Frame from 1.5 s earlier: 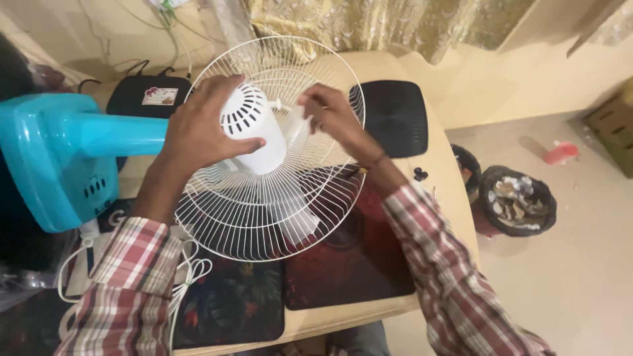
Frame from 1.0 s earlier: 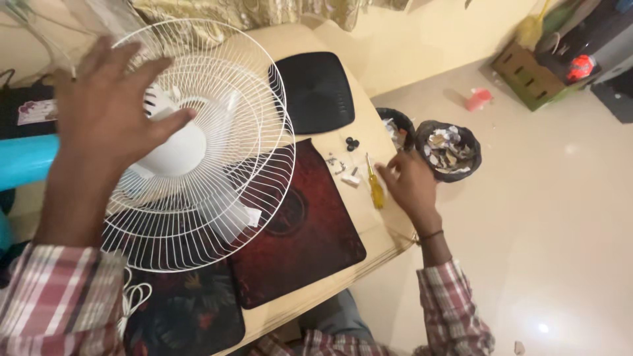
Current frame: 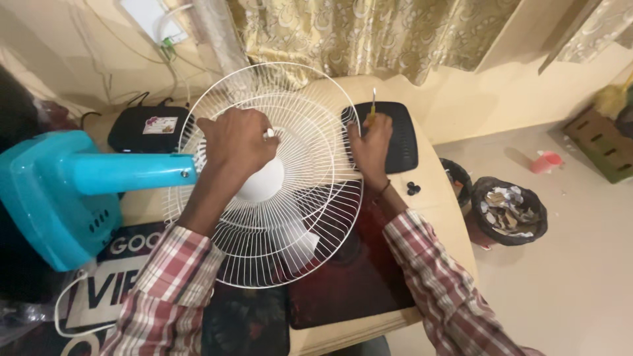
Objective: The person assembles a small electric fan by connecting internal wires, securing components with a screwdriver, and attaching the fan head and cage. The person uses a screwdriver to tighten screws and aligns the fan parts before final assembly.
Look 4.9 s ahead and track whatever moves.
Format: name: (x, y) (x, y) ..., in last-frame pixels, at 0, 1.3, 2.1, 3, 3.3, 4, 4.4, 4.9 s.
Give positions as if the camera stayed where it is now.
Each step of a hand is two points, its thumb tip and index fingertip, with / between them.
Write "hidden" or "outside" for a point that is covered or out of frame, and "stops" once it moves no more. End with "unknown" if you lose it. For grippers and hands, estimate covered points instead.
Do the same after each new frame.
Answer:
white and turquoise table fan: (247, 170) (209, 153) (180, 279) (261, 242) (273, 220) (355, 160) (398, 132) (357, 167)
yellow-handled screwdriver: (372, 111) hidden (488, 60) outside outside hidden outside outside
left hand: (275, 141)/(264, 137) (226, 138)/(187, 137) (218, 267)/(195, 279) (92, 215)/(5, 227) (109, 198)/(79, 209) (171, 72)/(145, 75) (239, 47)/(214, 46) (221, 86)/(202, 89)
right hand: (347, 121)/(363, 124) outside (332, 30)/(318, 37) (463, 67)/(550, 51) (489, 84)/(592, 10) outside outside (612, 128)/outside

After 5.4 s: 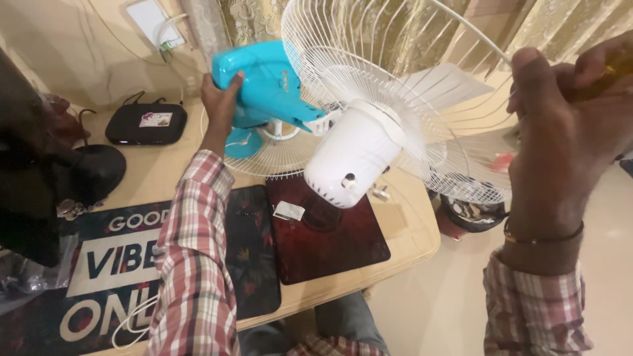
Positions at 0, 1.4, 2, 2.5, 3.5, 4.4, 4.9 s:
white and turquoise table fan: (358, 127) (303, 171) (299, 173) (317, 168) (332, 137) (294, 179) (300, 186)
yellow-handled screwdriver: (605, 71) (449, 133) (422, 163) (427, 175) (343, 223) (409, 220) (415, 191)
left hand: (243, 75)/(228, 79) (329, 228)/(295, 193) (322, 235)/(286, 181) (327, 225)/(301, 177) (319, 197)/(307, 135) (303, 242)/(288, 197) (300, 248)/(274, 204)
right hand: (527, 80)/(568, 84) (383, 129)/(416, 148) (374, 159)/(403, 183) (396, 170)/(412, 193) (348, 222)/(332, 214) (409, 237)/(410, 212) (413, 197)/(419, 189)

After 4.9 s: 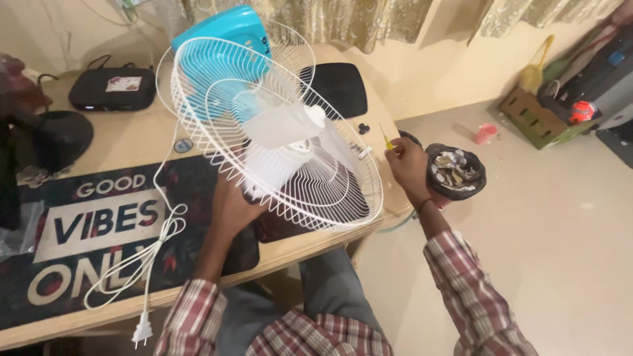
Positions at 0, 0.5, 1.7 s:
left hand: (274, 197)/(246, 151) (270, 193)/(232, 154) (252, 176)/(256, 169)
right hand: (387, 151)/(394, 143) (382, 148)/(388, 136) (295, 106)/(288, 90)

